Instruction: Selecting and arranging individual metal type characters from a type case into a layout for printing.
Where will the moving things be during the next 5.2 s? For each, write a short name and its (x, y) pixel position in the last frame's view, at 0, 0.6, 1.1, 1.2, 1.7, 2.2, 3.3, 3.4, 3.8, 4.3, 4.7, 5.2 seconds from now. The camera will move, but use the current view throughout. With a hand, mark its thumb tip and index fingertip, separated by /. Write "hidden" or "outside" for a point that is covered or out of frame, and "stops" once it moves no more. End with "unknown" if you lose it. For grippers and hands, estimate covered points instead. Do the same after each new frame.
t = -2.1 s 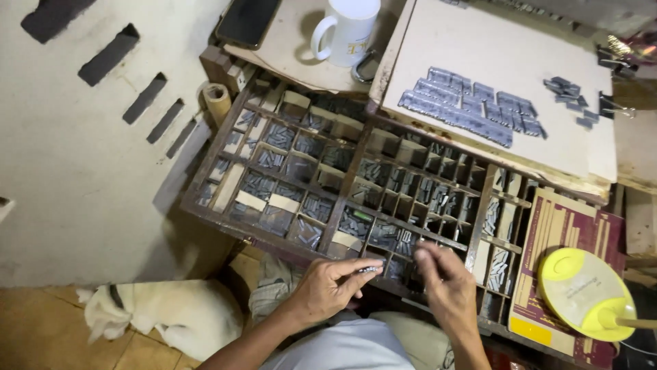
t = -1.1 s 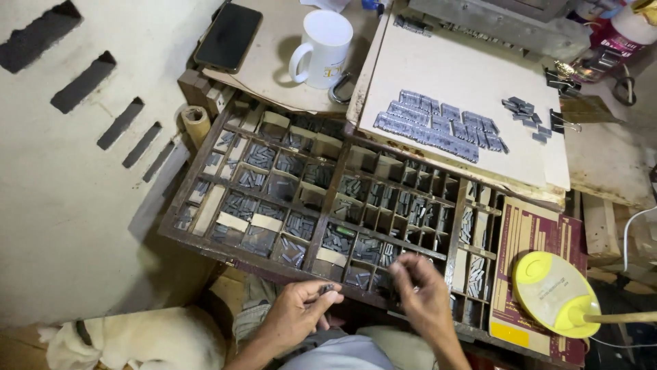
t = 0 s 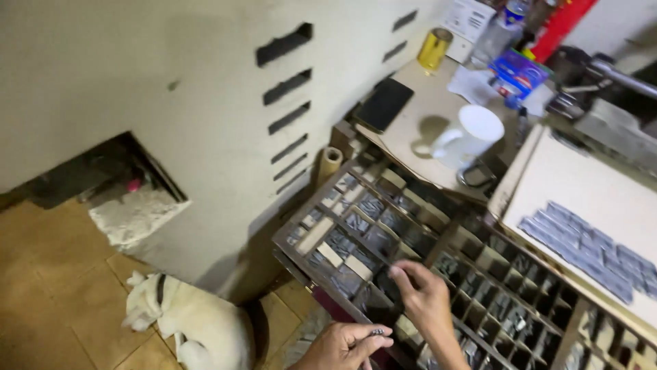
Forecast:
short row of metal type: (377, 333) (355, 296) (377, 319) (380, 323) (375, 345) (370, 346) (424, 347) (396, 360) hidden hidden hidden hidden
left hand: (383, 337)/(393, 338) (353, 301)/(365, 285) (373, 327)/(386, 299) (375, 331)/(385, 307) (382, 350)/(391, 340) (378, 355)/(389, 336) (412, 369)/(420, 347) (403, 369)/(408, 351) (355, 334)/(363, 318) (388, 190)/(383, 184) (391, 232)/(392, 212) (502, 257)/(536, 228)
right hand: (392, 270)/(389, 271) (378, 289)/(373, 281) (379, 329)/(377, 317) (383, 329)/(382, 321) (480, 327)/(490, 316) (451, 342)/(454, 330) (438, 354)/(436, 345) (419, 320)/(418, 316) (319, 237)/(319, 236) (430, 317)/(427, 311) (636, 354)/(645, 334) (591, 298)/(596, 275)

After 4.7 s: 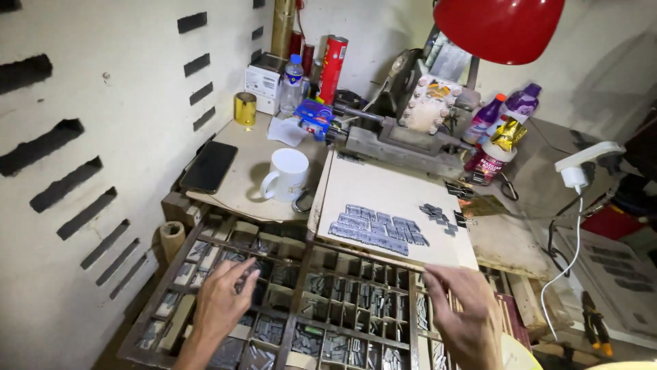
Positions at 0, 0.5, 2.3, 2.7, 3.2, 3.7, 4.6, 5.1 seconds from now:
short row of metal type: (397, 248) (397, 248) hidden (351, 367) outside outside outside outside
left hand: (255, 277)/(252, 258) (335, 257)/(344, 226) (378, 334)/(377, 309) outside/(353, 362) outside/(353, 367) outside outside outside
right hand: (426, 284)/(427, 268) (395, 259)/(395, 242) (371, 342)/(370, 335) outside/(354, 364) outside outside outside/(399, 367) (390, 350)/(392, 337)

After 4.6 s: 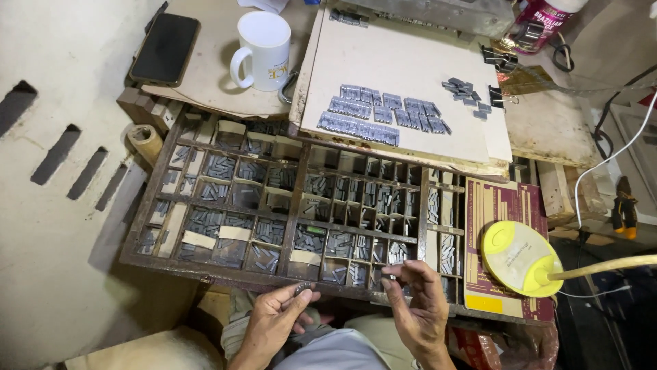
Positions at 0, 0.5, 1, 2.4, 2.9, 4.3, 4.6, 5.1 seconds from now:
short row of metal type: (305, 287) (301, 289) (300, 287) (266, 285) (247, 283) (264, 291) (265, 291) (277, 292)
left hand: (308, 294)/(314, 286) (306, 293)/(315, 292) (306, 295)/(313, 285) (270, 288)/(282, 278) (244, 291)/(257, 274) (267, 294)/(281, 280) (266, 296)/(279, 280) (276, 301)/(280, 276)
right hand: (387, 286)/(404, 263) (396, 245)/(400, 232) (383, 254)/(405, 228) (294, 247)/(293, 250) (221, 190)/(223, 187) (360, 229)/(372, 203) (358, 246)/(377, 214) (294, 293)/(284, 280)

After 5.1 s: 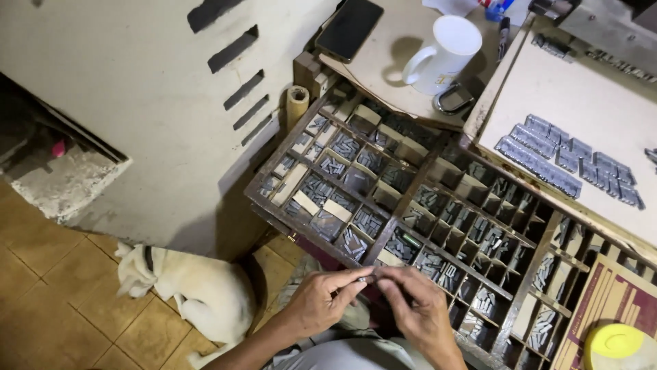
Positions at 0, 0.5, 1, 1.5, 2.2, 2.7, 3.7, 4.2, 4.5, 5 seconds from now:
short row of metal type: (365, 279) (366, 279) (373, 281) (378, 288) hidden hidden hidden hidden hidden hidden
left hand: (362, 286)/(372, 266) (361, 285)/(374, 260) (369, 294)/(375, 266) (375, 300)/(385, 273) (382, 287)/(388, 277) (337, 249)/(342, 225) (365, 301)/(376, 279) (353, 288)/(370, 276) unknown
right hand: (382, 287)/(376, 271) (367, 285)/(365, 278) (455, 292)/(450, 286) (474, 269)/(503, 253) (408, 252)/(410, 248) (339, 147)/(337, 143) (431, 305)/(429, 296) (392, 218)/(391, 214) (403, 220)/(400, 217) (548, 207)/(564, 181)

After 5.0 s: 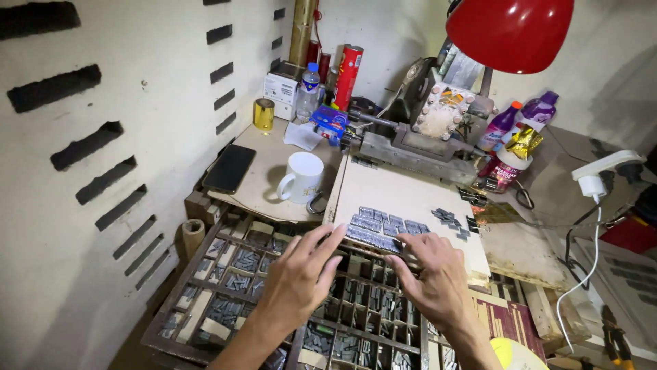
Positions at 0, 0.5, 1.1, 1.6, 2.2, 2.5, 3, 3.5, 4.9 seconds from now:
short row of metal type: (390, 245) (382, 244) (407, 252) (363, 339) (346, 359) (344, 359) outside (320, 369) outside
left hand: (336, 261)/(345, 224) (345, 258)/(356, 233) (376, 275)/(387, 250) (350, 343)/(366, 324) (351, 369)/(351, 346) outside/(349, 347) outside outside outside
right hand: (392, 261)/(396, 240) (384, 254)/(389, 239) (404, 260)/(416, 231) (371, 352)/(372, 330) outside/(352, 352) outside/(349, 354) outside (381, 324)/(378, 322) (352, 320)/(351, 316)

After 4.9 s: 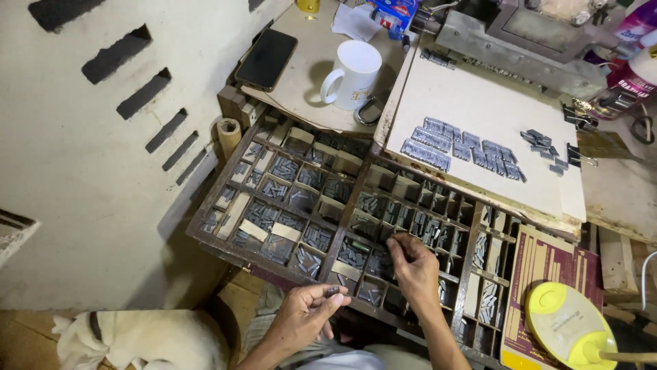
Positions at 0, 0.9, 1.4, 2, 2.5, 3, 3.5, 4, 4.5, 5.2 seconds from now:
short row of metal type: (334, 291) (298, 280) (323, 277) (308, 277) (310, 285) (315, 285) (361, 286) (353, 291) (324, 294) (329, 296)
left hand: (341, 296)/(349, 294) (304, 286)/(311, 271) (323, 284)/(328, 261) (315, 280)/(325, 271) (314, 286)/(323, 280) (321, 288)/(329, 282) (353, 294)/(363, 271) (350, 300)/(360, 272) (330, 298)/(336, 278) (330, 301)/(340, 284)
right hand: (390, 244)/(390, 239) (285, 223)/(282, 211) (326, 289)/(320, 272) (345, 265)/(345, 266) (440, 209)/(448, 199) (448, 258)/(449, 254) (377, 301)/(371, 282) (355, 299)/(350, 290) (408, 266)/(404, 263) (329, 214)/(324, 205)

